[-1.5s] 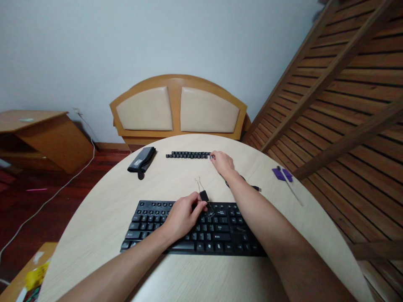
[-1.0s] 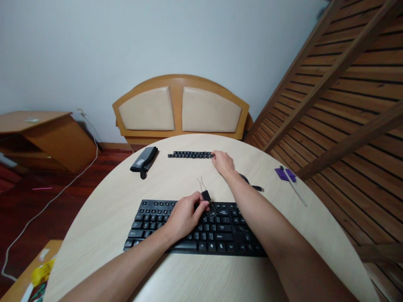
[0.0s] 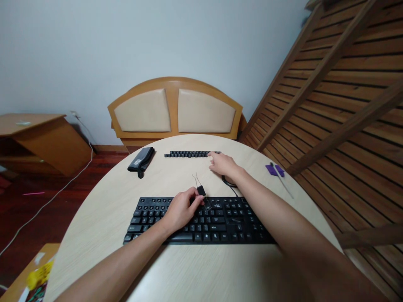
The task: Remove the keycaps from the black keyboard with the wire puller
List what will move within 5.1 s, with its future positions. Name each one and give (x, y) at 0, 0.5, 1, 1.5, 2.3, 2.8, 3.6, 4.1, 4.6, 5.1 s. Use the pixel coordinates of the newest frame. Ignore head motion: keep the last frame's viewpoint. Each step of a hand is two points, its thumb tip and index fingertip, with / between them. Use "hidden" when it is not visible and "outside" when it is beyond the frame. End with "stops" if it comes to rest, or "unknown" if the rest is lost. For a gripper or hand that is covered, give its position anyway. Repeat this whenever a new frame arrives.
wire keycap puller with black handle: (201, 190) (200, 191) (200, 192) (197, 192) (193, 192) (191, 193) (194, 196) (193, 194) (190, 191) (191, 192)
left hand: (203, 196)/(202, 203) (204, 197)/(202, 202) (201, 197)/(197, 202) (201, 197)/(197, 202) (200, 195)/(196, 187) (198, 194)/(190, 186) (202, 196)/(203, 197) (201, 193)/(200, 205) (198, 190)/(199, 201) (198, 190)/(199, 198)
right hand: (211, 167)/(208, 156) (218, 211)/(214, 201) (210, 213)/(207, 204) (209, 214)/(206, 205) (210, 212)/(206, 206) (210, 212)/(206, 206) (211, 212)/(207, 206) (210, 210)/(207, 206) (211, 206)/(207, 204) (214, 197)/(210, 196)

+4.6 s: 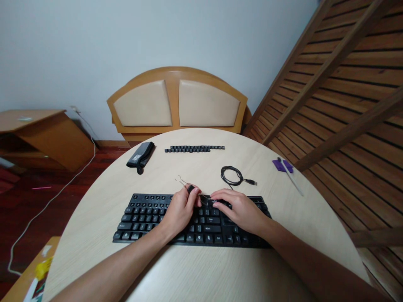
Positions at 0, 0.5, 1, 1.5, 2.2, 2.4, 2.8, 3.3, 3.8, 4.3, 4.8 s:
wire keycap puller with black handle: (191, 190) (191, 190) (193, 190) (193, 190) (193, 190) (193, 190) (193, 190) (194, 190) (192, 190) (193, 195) (197, 197)
black wired keyboard: (193, 219) (193, 219) (193, 219) (193, 219) (193, 219) (193, 219) (193, 219) (193, 219) (193, 219) (186, 222) (185, 222)
black keycap: (211, 201) (213, 195) (221, 153) (214, 150) (213, 150) (212, 150) (212, 150) (216, 151) stops
left hand: (199, 188)/(201, 200) (199, 188)/(200, 196) (200, 190)/(201, 197) (200, 189)/(202, 197) (200, 189)/(201, 197) (200, 189)/(201, 197) (200, 189)/(201, 197) (201, 192)/(201, 195) (200, 192)/(200, 195) (201, 196)/(201, 193) (205, 198)/(206, 200)
right hand: (214, 205)/(208, 202) (217, 196)/(212, 195) (222, 154)/(222, 153) (215, 152)/(214, 150) (213, 152)/(213, 149) (213, 152)/(213, 149) (213, 152)/(212, 148) (222, 168)/(220, 166) (226, 210)/(219, 202) (214, 211)/(208, 204) (216, 210)/(211, 206)

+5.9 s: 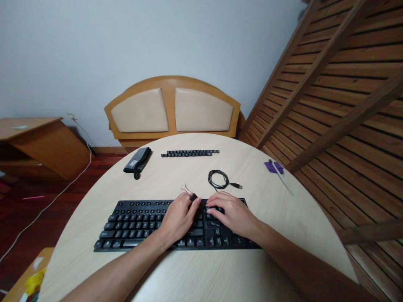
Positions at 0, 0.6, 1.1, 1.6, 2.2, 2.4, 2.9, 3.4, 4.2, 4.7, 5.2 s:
black keycap: hidden hidden hidden hidden (206, 206) (205, 206) (218, 177) (218, 155) (213, 153) stops
left hand: (199, 198)/(195, 208) (198, 198)/(196, 208) (198, 198)/(196, 208) (199, 198)/(196, 209) (197, 196)/(195, 209) (197, 195)/(194, 207) (199, 197)/(197, 205) (199, 197)/(196, 205) (198, 196)/(197, 205) (198, 196)/(196, 205) (198, 196)/(199, 199)
right hand: (208, 210)/(205, 208) (208, 210)/(205, 208) (208, 210)/(205, 207) (208, 210)/(204, 207) (209, 209)/(205, 205) (208, 208)/(204, 205) (220, 178)/(217, 175) (218, 157)/(218, 156) (215, 155)/(214, 153) (217, 159)/(217, 153) (223, 185)/(223, 188)

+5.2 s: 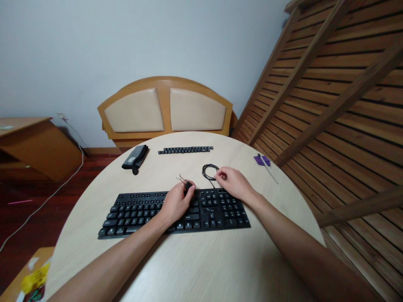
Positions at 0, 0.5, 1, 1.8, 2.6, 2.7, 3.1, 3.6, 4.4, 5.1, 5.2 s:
black keycap: hidden hidden hidden hidden hidden hidden hidden (204, 192) (209, 181) (215, 153) (214, 151)
left hand: (194, 186)/(195, 189) (196, 186)/(195, 185) (199, 188)/(197, 188) (199, 189)/(194, 198) (201, 190)/(195, 199) (201, 191)/(195, 198) (202, 189)/(203, 193) (201, 187)/(200, 203) (197, 184)/(200, 192) stops
right hand: (216, 176)/(217, 179) (213, 189)/(210, 191) (212, 195)/(208, 194) (210, 198)/(205, 195) (208, 198)/(207, 195) (208, 197)/(207, 196) (208, 199)/(207, 196) (208, 198)/(207, 198) (211, 184)/(209, 183) (214, 155)/(214, 153) (214, 154)/(214, 152)

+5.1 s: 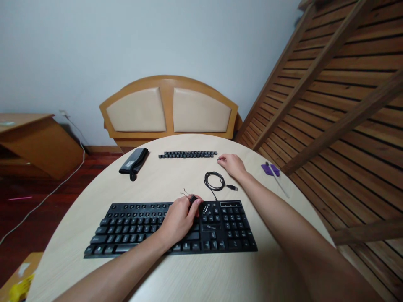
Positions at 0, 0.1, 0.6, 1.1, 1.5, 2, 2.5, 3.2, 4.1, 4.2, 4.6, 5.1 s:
wire keycap puller with black handle: (193, 199) (193, 199) (193, 199) (193, 199) (193, 199) (194, 203) (195, 206) (192, 208) (194, 205) (192, 203) (193, 204) (195, 206)
black wired keyboard: (173, 227) (173, 227) (173, 227) (173, 227) (173, 227) (173, 227) (170, 229) (166, 231) stops
black keycap: hidden hidden hidden hidden hidden hidden hidden hidden (209, 214) (211, 214) (217, 197) (228, 169)
left hand: (201, 198)/(202, 208) (201, 198)/(203, 207) (201, 198)/(203, 206) (201, 198)/(203, 206) (200, 199)/(202, 207) (204, 204)/(205, 205) (203, 208)/(205, 206) (201, 206)/(202, 211) stops
right hand: (218, 162)/(218, 159) (218, 160)/(218, 158) (217, 157)/(216, 154) (216, 157)/(215, 153) (222, 166)/(222, 153) (218, 203)/(214, 204) (219, 214)/(212, 208) (214, 219)/(210, 211) (210, 216)/(213, 216) (210, 216)/(214, 215) (217, 197)/(215, 194) (226, 171)/(226, 169)

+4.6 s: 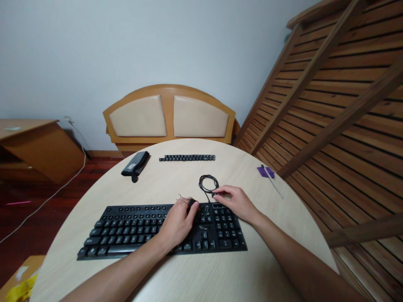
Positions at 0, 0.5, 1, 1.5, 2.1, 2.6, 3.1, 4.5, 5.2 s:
black wired keyboard: (166, 228) (166, 228) (166, 228) (166, 228) (166, 228) (166, 228) (156, 229) stops
black keycap: (213, 194) (224, 170) (219, 159) stops
right hand: (214, 196)/(212, 193) (224, 173)/(224, 171) (219, 161)/(218, 160) (218, 160)/(217, 158) (224, 170)/(224, 158) (213, 223)/(208, 204) (206, 226)/(200, 207) (210, 215)/(206, 211) (209, 214)/(206, 211)

